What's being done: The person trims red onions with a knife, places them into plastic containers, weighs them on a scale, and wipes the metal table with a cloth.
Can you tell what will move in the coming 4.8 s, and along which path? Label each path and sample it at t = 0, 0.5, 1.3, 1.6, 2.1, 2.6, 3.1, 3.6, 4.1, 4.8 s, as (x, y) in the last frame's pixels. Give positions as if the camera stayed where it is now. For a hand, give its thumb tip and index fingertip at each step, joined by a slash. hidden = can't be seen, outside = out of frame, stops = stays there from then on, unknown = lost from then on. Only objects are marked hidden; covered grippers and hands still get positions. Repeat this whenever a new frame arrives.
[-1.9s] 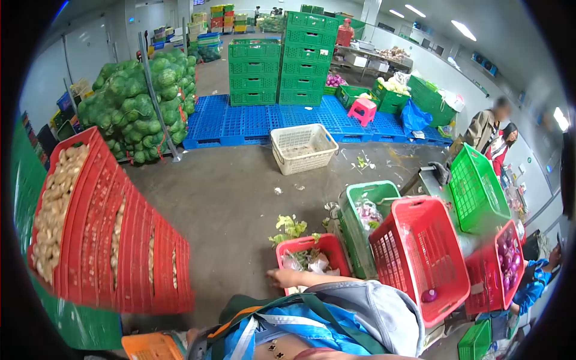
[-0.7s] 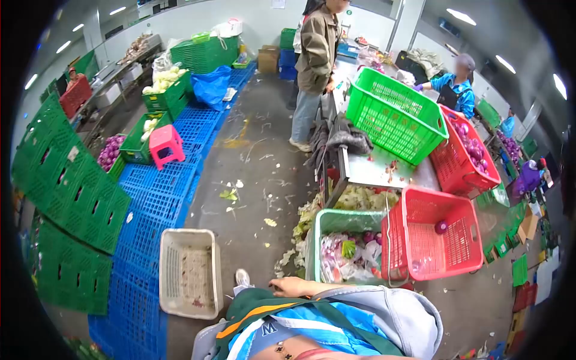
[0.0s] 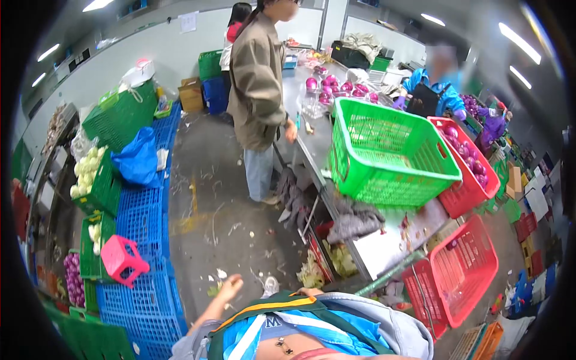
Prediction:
green plastic basket: (392, 155) (392, 155) (392, 155) (392, 155) (392, 155) (388, 153) (391, 164) (406, 175) (401, 168) (401, 168)
teal-handled knife: (298, 120) (298, 120) (298, 113) (307, 122) (305, 131) (333, 133) (351, 159) (385, 191) (321, 131) (327, 150)
left hand: (242, 285)/(241, 279) (223, 213)/(223, 213) (270, 127)/(271, 127) (290, 111)/(290, 112) (287, 50)/(292, 53) (328, 100)/(341, 98) (335, 112)/(350, 104) (325, 127)/(335, 127) (304, 104)/(303, 105) (297, 111)/(297, 112)
right hand: (300, 298)/(298, 292) (286, 139)/(287, 137) (297, 116)/(301, 112) (304, 122)/(308, 121) (301, 123)/(300, 129) (337, 122)/(339, 129) (356, 145)/(360, 153) (385, 175)/(390, 185) (317, 123)/(319, 124) (318, 144)/(325, 145)

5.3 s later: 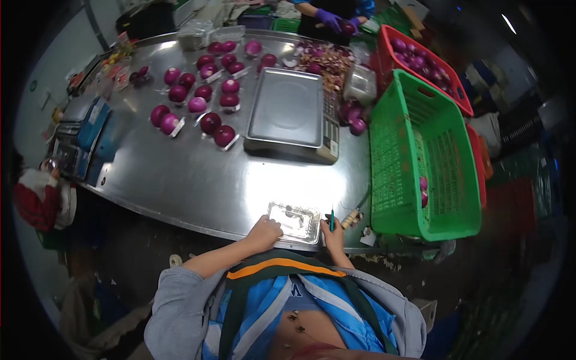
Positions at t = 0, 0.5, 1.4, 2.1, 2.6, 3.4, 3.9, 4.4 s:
teal-handled knife: (332, 219) (327, 226) (365, 228) (368, 224) (343, 214) (401, 289) (400, 304) (421, 309)
stack of clear plastic containers: (293, 223) (291, 222) (329, 222) (340, 213) (353, 164) stops
large dark red onion: (424, 198) (424, 198) (424, 198) (424, 198) (424, 198) (435, 195) hidden hidden
left hand: (277, 237)/(275, 236) (255, 213)/(254, 212) (303, 225)/(303, 217) (263, 212)/(264, 196) (252, 207)/(252, 201) (438, 203)/(447, 208) (434, 216)/(444, 217) (481, 237)/(498, 222)
right hand: (321, 222)/(325, 218) (318, 230)/(326, 223) (349, 231)/(357, 223) (356, 224)/(368, 217) (336, 212)/(341, 208) (395, 293)/(405, 290) (392, 307)/(398, 306) (418, 310)/(419, 310)

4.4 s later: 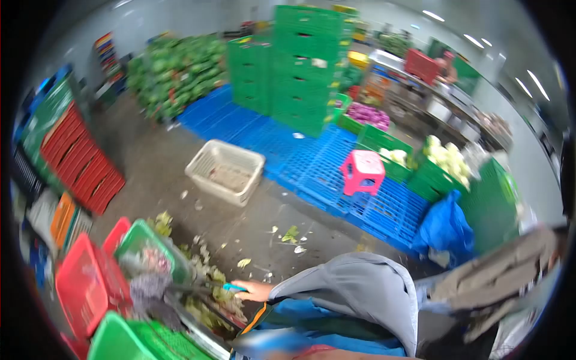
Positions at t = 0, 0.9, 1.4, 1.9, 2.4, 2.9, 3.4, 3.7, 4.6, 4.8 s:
teal-handled knife: (229, 287) outside outside outside outside outside outside outside outside outside
left hand: (135, 358)/(103, 351) outside outside outside outside outside outside outside outside outside
right hand: (236, 297)/(230, 284) outside outside outside outside outside outside outside outside outside

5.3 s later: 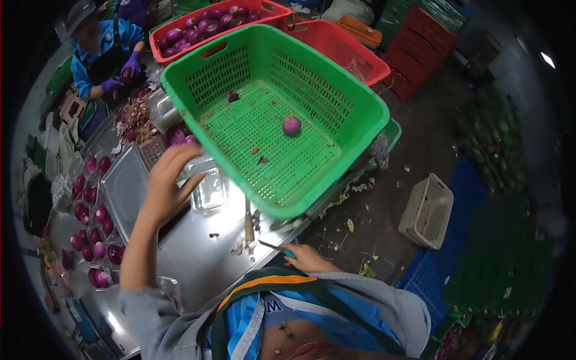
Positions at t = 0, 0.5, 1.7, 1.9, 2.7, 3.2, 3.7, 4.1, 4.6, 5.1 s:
teal-handled knife: (283, 250) (329, 246) (226, 270) (223, 270) (233, 291) (238, 266) (229, 251) stops
single clear plastic container: (169, 292) (169, 292) (169, 292) (169, 292) (169, 292) (169, 292) (169, 292) (169, 298) (135, 218) (139, 203)
large dark red onion: hidden hidden (162, 307) (162, 307) (162, 307) (162, 307) (162, 307) (164, 306) (126, 223) (130, 206)
smaller light purple onion: (291, 126) (292, 124) (190, 308) (185, 305) (195, 303) (205, 302) (162, 294) (168, 288) (138, 206) (145, 195)
left hand: (199, 177)/(198, 155) (288, 134)/(298, 122) (204, 325)/(176, 291) (199, 323)/(175, 287) (207, 319)/(187, 289) (213, 311)/(193, 290) (156, 305)/(144, 302) (174, 318)/(163, 314) (124, 241)/(113, 231) (127, 256)/(120, 251)
right hand: (286, 258)/(282, 246) (332, 244)/(328, 230) (208, 285)/(201, 283) (195, 309)/(187, 288) (211, 313)/(194, 287) (218, 289)/(214, 272) (209, 269)/(203, 260) (173, 282)/(168, 277) (149, 207)/(143, 194) (170, 224)/(166, 217)

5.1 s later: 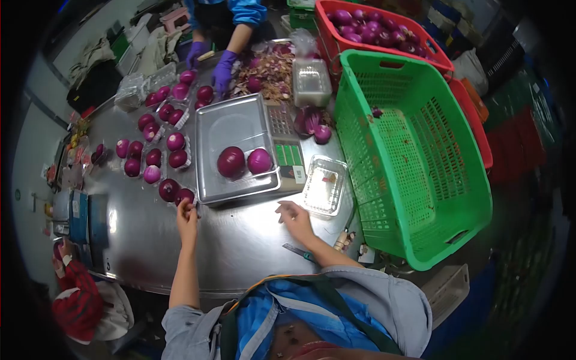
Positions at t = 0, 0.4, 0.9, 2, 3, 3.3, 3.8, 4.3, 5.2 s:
green plastic basket: (412, 157) (412, 157) (412, 157) (424, 166) (524, 260) (510, 289) (467, 302) (463, 304) (464, 293)
single clear plastic container: (245, 164) (245, 164) (232, 195) hidden hidden hidden hidden hidden hidden
large dark red onion: (231, 162) (231, 162) (217, 193) hidden hidden hidden hidden hidden hidden
smaller light purple onion: (259, 161) (259, 161) (246, 189) hidden hidden hidden hidden hidden hidden
left hand: (194, 207)/(188, 198) (199, 205)/(194, 196) (211, 225)/(202, 204) (396, 160)/(390, 157) (523, 275)/(523, 266) (519, 290)/(523, 280) (471, 294)/(474, 284) (466, 303)/(468, 293) (454, 300)/(454, 292)
right hand: (281, 210)/(279, 201) (273, 218)/(271, 209) (262, 205)/(259, 181) (473, 232)/(472, 230) unknown

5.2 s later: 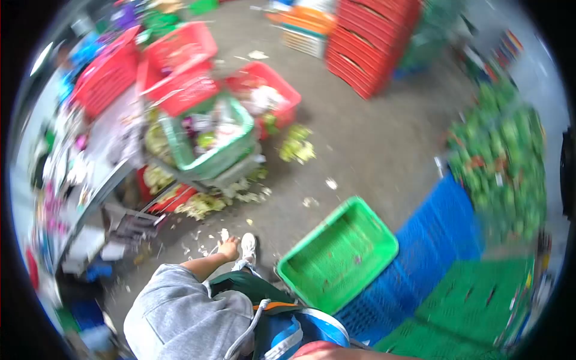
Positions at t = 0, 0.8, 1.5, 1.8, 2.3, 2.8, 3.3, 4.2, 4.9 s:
teal-handled knife: (80, 207) (80, 207) (80, 207) (80, 207) (71, 207) (59, 224) (63, 220) (70, 213) (72, 201)
curved knife with wooden handle: (82, 191) (82, 191) (81, 190) (75, 196) (69, 200) (55, 221) (60, 222) hidden (70, 197)
gray cloth: (133, 137) (119, 147) (107, 113) (98, 112) (61, 134) (81, 212) (107, 180) (85, 181) (153, 133)
left hand: (236, 254)/(240, 242) (119, 257)/(119, 250) (79, 190)/(78, 189) (73, 200)/(71, 201) (67, 209)/(67, 209) (56, 222)/(54, 221) (60, 219)/(59, 217) (67, 210)/(67, 210) (68, 205)/(67, 204)
right hand: (305, 302)/(314, 298) (110, 167)/(104, 153) (82, 117)/(83, 107) (72, 123)/(73, 113) (39, 157)/(38, 146) (68, 216)/(65, 207) (91, 172)/(89, 160) (71, 181)/(72, 171) (128, 120)/(131, 111)

